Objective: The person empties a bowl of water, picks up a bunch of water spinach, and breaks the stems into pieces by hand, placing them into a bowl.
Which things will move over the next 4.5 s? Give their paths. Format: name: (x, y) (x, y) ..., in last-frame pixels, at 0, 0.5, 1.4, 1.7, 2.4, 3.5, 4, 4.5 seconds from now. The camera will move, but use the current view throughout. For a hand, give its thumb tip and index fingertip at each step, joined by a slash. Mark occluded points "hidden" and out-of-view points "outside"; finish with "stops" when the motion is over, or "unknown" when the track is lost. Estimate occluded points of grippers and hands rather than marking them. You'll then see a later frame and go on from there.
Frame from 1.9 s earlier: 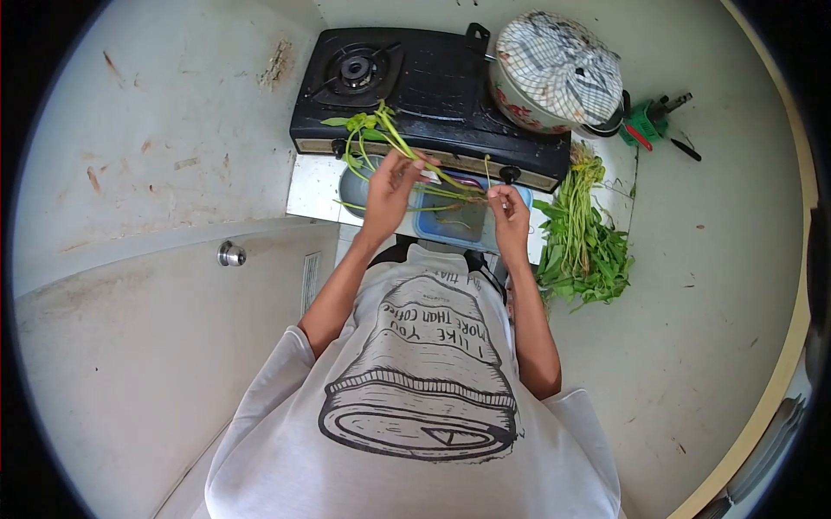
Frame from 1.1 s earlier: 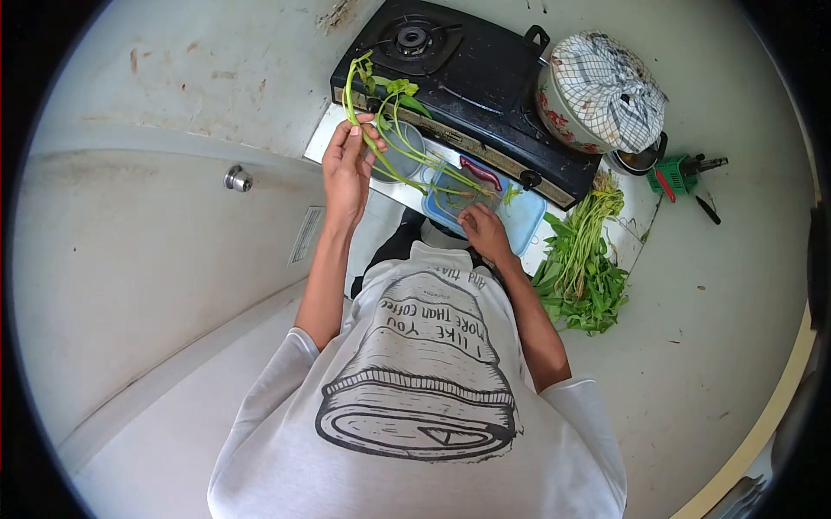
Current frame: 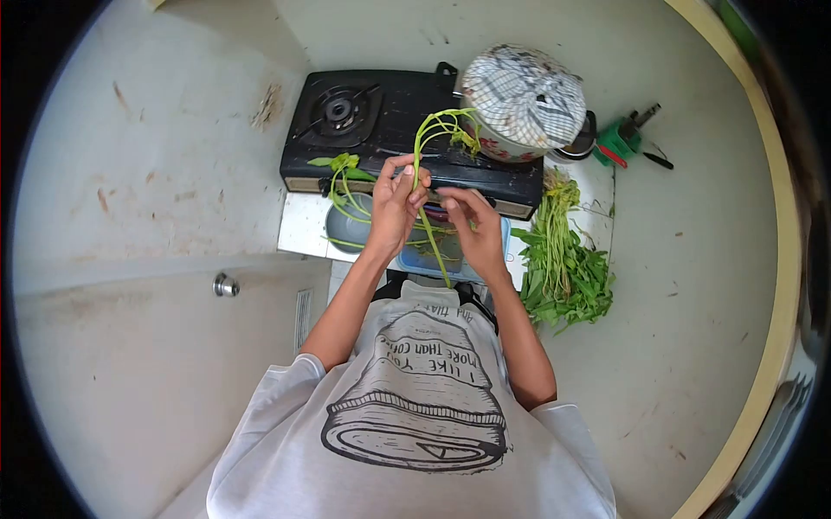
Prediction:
water spinach stem: (417, 171) (451, 177) (379, 183) (349, 204) (390, 216) (384, 194) (338, 223) (345, 225)
left hand: (410, 167)/(418, 158) (447, 175)/(451, 163) (376, 185)/(390, 181) (348, 209)/(359, 199) (387, 225)/(397, 220) (380, 194)/(394, 196) (331, 218)/(342, 215) (336, 219)/(348, 216)
right hand: (450, 202)/(444, 193) (466, 161)/(457, 160) (461, 251)/(462, 249) (447, 263)/(445, 261) (431, 204)/(429, 188) (456, 205)/(455, 200) (432, 248)/(430, 244) (448, 252)/(444, 245)

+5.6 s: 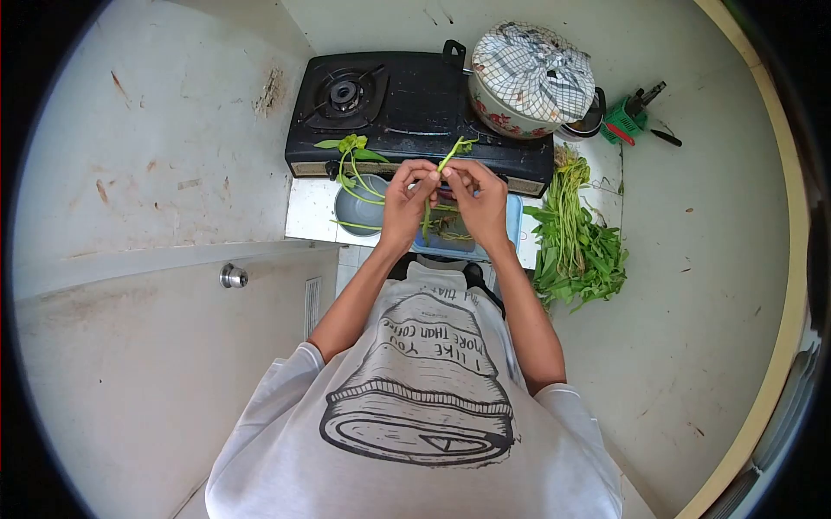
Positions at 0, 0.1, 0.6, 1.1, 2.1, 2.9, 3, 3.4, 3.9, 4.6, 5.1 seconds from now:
water spinach stem: (435, 179) (437, 178) (446, 188) (445, 205) (357, 219) (417, 177) (427, 172) (477, 174) (510, 172) (547, 189) (529, 199)
left hand: (437, 176)/(435, 170) (441, 175)/(440, 166) (446, 193)/(449, 184) (446, 208)/(448, 199) (354, 217)/(354, 207) (413, 181)/(423, 175) (422, 175)/(433, 170) (472, 175)/(483, 175) (505, 169)/(512, 181) (543, 187)/(544, 195) (534, 178)/(541, 182)
right hand: (448, 173)/(446, 166) (451, 173)/(448, 168) (451, 194)/(447, 191) (451, 210)/(446, 210) (462, 241)/(459, 234) (495, 195)/(493, 194) (502, 185)/(499, 182) (552, 166)/(543, 153) (548, 187)/(542, 178) (565, 196)/(566, 190) (560, 190)/(561, 184)

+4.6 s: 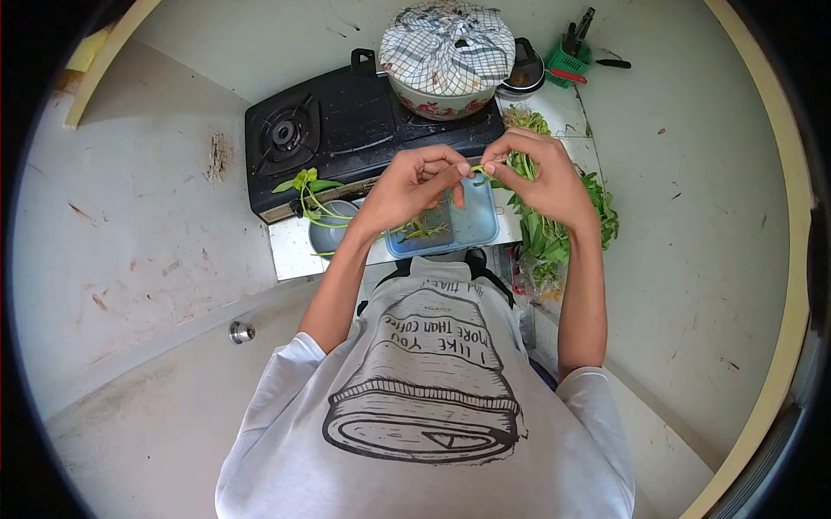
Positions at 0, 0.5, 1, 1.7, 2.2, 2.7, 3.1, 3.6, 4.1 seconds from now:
water spinach stem: (470, 170) (457, 186) (464, 188) (441, 180) (421, 176) (379, 199) (368, 209) (382, 195) (403, 187)
left hand: (464, 170)/(471, 177) (458, 162)/(467, 163) (459, 167)/(467, 165) (427, 151)/(440, 154) (406, 153)/(420, 154) (359, 182)/(372, 180) (354, 196)/(362, 193) (376, 183)/(389, 181) (401, 174)/(411, 179)
right hand: (491, 170)/(492, 163) (485, 165)/(482, 160) (481, 183)/(484, 175) (503, 204)/(497, 206) (505, 210)/(501, 212) (470, 200)/(465, 194) (465, 223)/(461, 220) (466, 176)/(464, 168) (439, 163)/(431, 145)

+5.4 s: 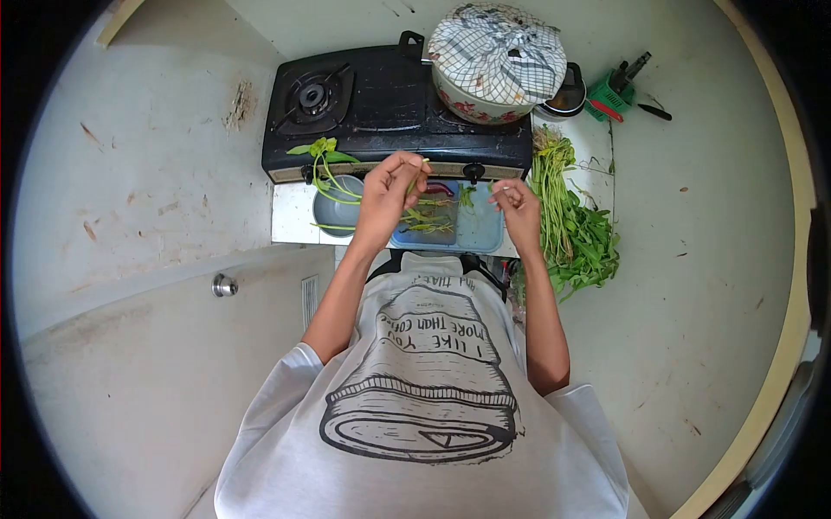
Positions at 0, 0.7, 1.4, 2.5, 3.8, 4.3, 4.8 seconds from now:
water spinach stem: (413, 183) (339, 206) (350, 209) (346, 222) (357, 216) (350, 218) (344, 222)
left hand: (416, 162)/(427, 171) (325, 195)/(335, 192) (300, 205)/(299, 202) (372, 227)/(376, 212) (378, 211)/(381, 213) (381, 210)/(383, 209) (375, 215)/(378, 212)
right hand: (495, 191)/(495, 189) (473, 206)/(476, 197) (406, 220)/(403, 209) (397, 222)/(394, 214) (438, 207)/(434, 200) (426, 214)/(428, 208) (430, 207)/(430, 204)

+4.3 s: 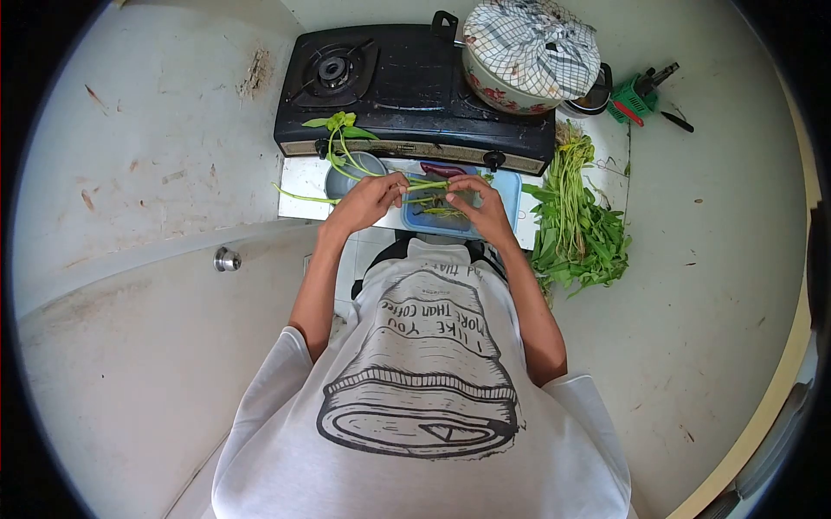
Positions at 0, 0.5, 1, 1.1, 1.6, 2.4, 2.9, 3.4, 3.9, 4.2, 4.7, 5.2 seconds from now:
water spinach stem: (370, 196) (364, 200) (352, 205) (352, 205) (350, 210) (345, 214) (341, 221) (349, 206) (373, 192) (371, 195) (372, 192) (355, 195)
left hand: (404, 190)/(405, 189) (397, 196)/(399, 193) (389, 198)/(392, 197) (388, 199)/(390, 197) (387, 202)/(388, 203) (377, 204)/(377, 206) (368, 211)/(371, 212) (382, 201)/(383, 196) (403, 194)/(407, 187) (399, 199)/(410, 189) (358, 195)/(363, 186) (332, 198)/(336, 190)
right hand: (449, 199)/(451, 192) (454, 192)/(453, 189) (456, 190)/(454, 188) (456, 191)/(455, 188) (440, 204)/(439, 190) (441, 208)/(442, 204) (450, 227)/(444, 212) (433, 203)/(431, 177) (452, 202)/(455, 184) (457, 210)/(462, 193) (405, 184)/(403, 171) (375, 186)/(375, 177)

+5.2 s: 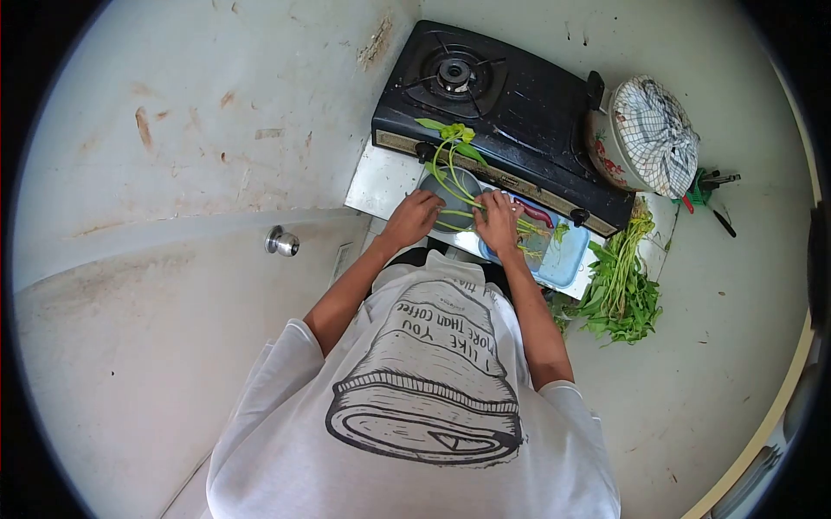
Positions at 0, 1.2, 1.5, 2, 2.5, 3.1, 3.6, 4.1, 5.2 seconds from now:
water spinach stem: (451, 213) (477, 218) stops
leafy water spinach stem: (457, 180) (514, 163) (585, 211) (663, 337) (641, 344) (636, 307) (638, 290) (641, 265) (570, 233)
left hand: (436, 213)/(441, 205) (527, 137)/(544, 136) (628, 207)/(642, 212) (671, 349)/(674, 350) (649, 357)/(652, 359) (663, 312)/(662, 312) (671, 291)/(671, 299) (671, 267)/(675, 276) (596, 238)/(606, 242)
right hand: (477, 212)/(479, 203) (554, 237)/(558, 231) (578, 288)/(589, 285) (697, 357)/(704, 350) (665, 361)/(668, 351) (675, 330)/(683, 325) (695, 329)/(696, 320) (676, 325)/(677, 317) (566, 248)/(567, 245)

